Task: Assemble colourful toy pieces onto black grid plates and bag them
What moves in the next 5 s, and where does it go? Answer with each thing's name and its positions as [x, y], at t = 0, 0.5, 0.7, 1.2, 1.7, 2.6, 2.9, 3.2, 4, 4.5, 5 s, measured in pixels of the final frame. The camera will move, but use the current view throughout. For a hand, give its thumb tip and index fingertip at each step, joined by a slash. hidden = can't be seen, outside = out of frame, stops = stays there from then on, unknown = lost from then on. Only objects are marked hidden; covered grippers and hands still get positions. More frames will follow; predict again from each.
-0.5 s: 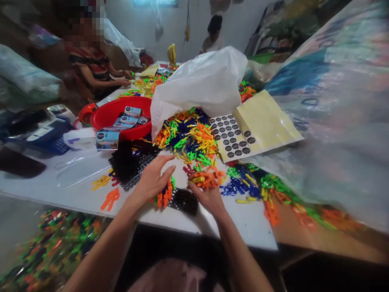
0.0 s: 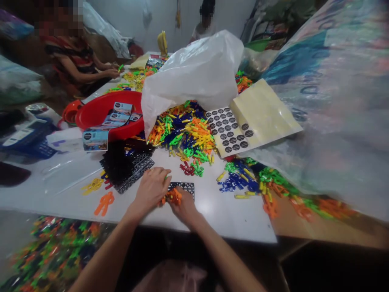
black grid plate: [177, 192] [181, 195] [176, 189] [176, 191] [176, 198] [176, 192] [179, 184] [180, 186] [178, 194] [176, 196] [177, 190]
orange toy figure: hidden hidden hidden hidden hidden [178, 182] [166, 178] hidden hidden hidden hidden
yellow toy figure: hidden hidden hidden hidden hidden hidden hidden hidden [202, 184] [189, 178] hidden
left hand: [170, 178]/[171, 173] [178, 186]/[176, 175] [176, 187]/[173, 174] [170, 187]/[173, 176] [176, 188]/[174, 174] [174, 177]/[173, 171] [176, 178]/[173, 169] [172, 178]/[174, 174] [176, 179]/[176, 176] [177, 175]/[176, 172] [176, 176]/[175, 168]
right hand: [170, 199]/[171, 199] [169, 203]/[167, 199] [167, 199]/[166, 196] [190, 129]/[188, 130] unknown

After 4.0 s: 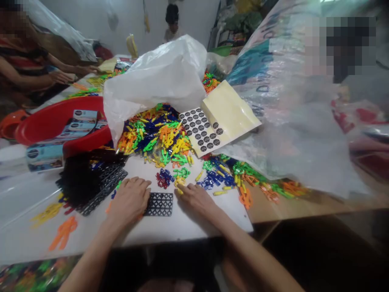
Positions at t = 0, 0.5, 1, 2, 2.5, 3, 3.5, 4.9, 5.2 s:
black grid plate: [154, 204] [152, 206] [153, 200] [155, 203] [149, 202] [149, 194] [146, 194] [146, 203] [145, 201]
yellow toy figure: [181, 188] [165, 184] hidden hidden hidden hidden hidden hidden hidden
yellow toy figure: hidden hidden hidden [176, 181] [155, 203] [138, 187] [131, 181] hidden hidden
left hand: [151, 187]/[152, 183] [150, 184]/[151, 180] [150, 184]/[150, 176] [151, 184]/[150, 179] [147, 181]/[147, 184] [142, 194]/[143, 182] [139, 190]/[139, 179] [142, 190]/[142, 184] [140, 186]/[139, 180]
right hand: [185, 199]/[180, 195] [162, 193]/[163, 191] [151, 194]/[149, 191] [181, 190]/[181, 185] [151, 209]/[151, 207] [143, 207]/[142, 202] [174, 134]/[170, 136] [176, 154]/[171, 152] [174, 156]/[173, 155]

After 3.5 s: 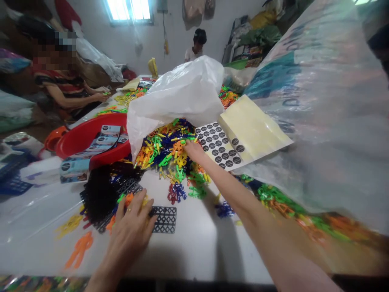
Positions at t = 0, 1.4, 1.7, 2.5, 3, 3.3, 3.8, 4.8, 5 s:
black grid plate: [159, 219] [160, 229] [158, 226] [155, 228] [156, 225] [159, 222] [157, 224] [156, 217] [158, 215]
blue toy figure: hidden [185, 169] [187, 174] [156, 205] hidden hidden hidden hidden hidden
blue toy figure: hidden hidden hidden hidden hidden [181, 179] [176, 204] [158, 233] hidden
left hand: [153, 213]/[153, 200] [156, 213]/[156, 205] [154, 208]/[153, 201] [163, 205]/[159, 192] [155, 206]/[156, 202] [153, 204]/[157, 198] [157, 203]/[156, 196] [164, 218]/[159, 198] [163, 222]/[160, 200]
right hand: [189, 151]/[186, 152] [192, 172]/[186, 170] [190, 175]/[188, 173] [160, 215]/[158, 210] [161, 215]/[158, 211] [187, 176]/[182, 173] [165, 224]/[169, 221] [162, 234]/[157, 226] [158, 235]/[154, 230]

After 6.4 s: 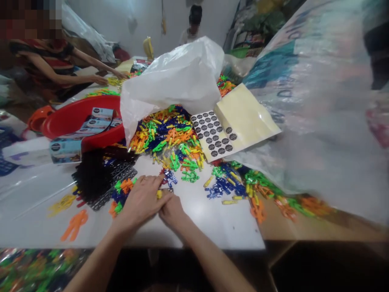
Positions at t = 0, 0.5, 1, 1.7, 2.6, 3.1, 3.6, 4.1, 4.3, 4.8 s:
black grid plate: [157, 199] [159, 198] [159, 202] [160, 202] [152, 215] [152, 207] [154, 197] [149, 205] [151, 199] [152, 203]
yellow toy figure: hidden [193, 154] [195, 153] [195, 158] [166, 200] hidden hidden hidden hidden hidden
orange toy figure: hidden hidden hidden [191, 177] [191, 177] [191, 177] [188, 175] [160, 200] [156, 194] [147, 200]
left hand: [166, 187]/[164, 175] [157, 188]/[161, 184] [158, 193]/[160, 185] [158, 192]/[159, 185] [157, 195]/[157, 185] [155, 188]/[156, 181] [156, 178]/[151, 174] [158, 185]/[156, 179] [163, 194]/[157, 178] [155, 201]/[155, 188]
right hand: [160, 202]/[155, 196] [199, 158]/[197, 158] [201, 160]/[198, 159] [193, 167]/[194, 167] [160, 203]/[160, 205] [154, 196]/[152, 192] [198, 172]/[195, 172] [157, 205]/[155, 201] [157, 206]/[154, 199] [153, 181]/[152, 176]

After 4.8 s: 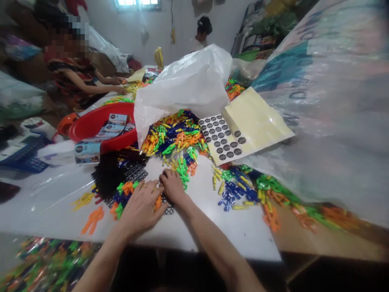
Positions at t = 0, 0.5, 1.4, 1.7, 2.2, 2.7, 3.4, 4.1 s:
black grid plate: [162, 205] [169, 202] [166, 201] [165, 200] [166, 195] [164, 193] [162, 191] [156, 197]
orange toy figure: [158, 202] [168, 198] hidden hidden hidden hidden hidden hidden
green toy figure: hidden hidden [185, 187] [180, 196] [165, 191] hidden hidden hidden
orange toy figure: hidden hidden hidden hidden hidden hidden [180, 152] [157, 183]
left hand: [165, 203]/[165, 190] [174, 193]/[173, 188] unknown
right hand: [162, 184]/[162, 179] [190, 168]/[187, 166] [193, 195]/[194, 197] [174, 201]/[174, 202] [170, 202]/[165, 196] [167, 204]/[162, 198] [180, 164]/[180, 159] [162, 192]/[158, 189]

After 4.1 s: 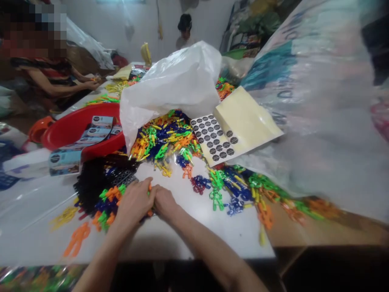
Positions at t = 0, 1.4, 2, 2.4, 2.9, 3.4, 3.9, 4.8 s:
black grid plate: [149, 207] [153, 203] [153, 206] [154, 212] stops
dark red toy figure: hidden hidden [191, 150] [168, 197] [154, 203] hidden hidden hidden
orange toy figure: hidden hidden hidden hidden hidden [181, 160] [160, 189] [160, 197]
left hand: [156, 187]/[153, 180] [165, 206]/[159, 187] [155, 203]/[158, 192] [159, 195]/[158, 187] [161, 199]/[159, 186] [154, 198]/[157, 195] [154, 198]/[157, 180] [153, 194]/[152, 195]
right hand: [156, 200]/[152, 196] [158, 215]/[153, 213] [192, 153]/[198, 143] [161, 204]/[162, 204] [158, 211]/[153, 206] [192, 155]/[188, 155] [156, 199]/[154, 199] [152, 204]/[150, 201]

